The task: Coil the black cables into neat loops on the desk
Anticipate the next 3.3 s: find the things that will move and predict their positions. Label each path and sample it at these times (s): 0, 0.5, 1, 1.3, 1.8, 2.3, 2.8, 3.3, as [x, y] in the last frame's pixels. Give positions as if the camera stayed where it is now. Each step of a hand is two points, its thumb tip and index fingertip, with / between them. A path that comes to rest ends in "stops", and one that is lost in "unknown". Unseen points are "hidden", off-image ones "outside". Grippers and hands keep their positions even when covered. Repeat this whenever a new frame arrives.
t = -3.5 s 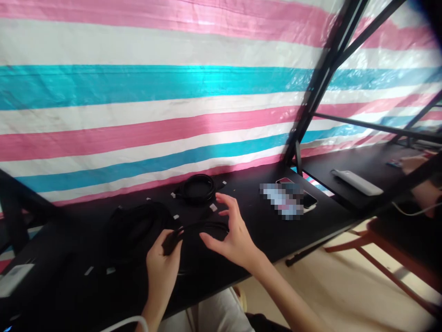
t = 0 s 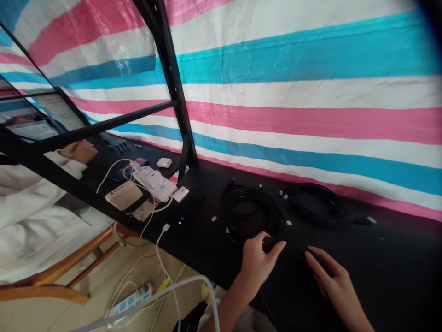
coiled black cable: [296, 279] [318, 272] [316, 284] [312, 274] [320, 276] [338, 273] [323, 267] [327, 263]
left hand: [284, 241]/[277, 246] [277, 232]/[275, 247] [275, 239]/[276, 243] [282, 245]/[277, 230] [300, 258]/[291, 270] [315, 268]/[310, 242] [299, 244]/[289, 261] [309, 253]/[306, 225]
right hand: [304, 255]/[304, 249] [330, 275]/[321, 259] [338, 284]/[324, 273] [333, 268]/[327, 267] [329, 285]/[327, 268] [360, 267]/[365, 267] [358, 264]/[343, 253] [350, 269]/[332, 253]

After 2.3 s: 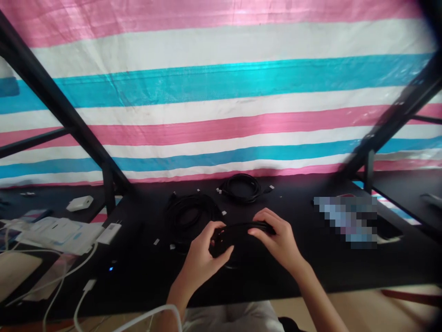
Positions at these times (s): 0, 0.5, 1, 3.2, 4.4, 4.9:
coiled black cable: [242, 241] [238, 241] [237, 237] [246, 244] [241, 237] [235, 212]
left hand: [230, 246]/[225, 227] [220, 232]/[219, 251] [226, 236]/[215, 215] [219, 239]/[223, 221] [243, 234]/[233, 227] [218, 201]/[221, 207]
right hand: [248, 229]/[254, 228] [255, 227]/[250, 224] [247, 234]/[240, 228] [258, 228]/[259, 225] [252, 218]/[250, 227] [253, 186]/[245, 186]

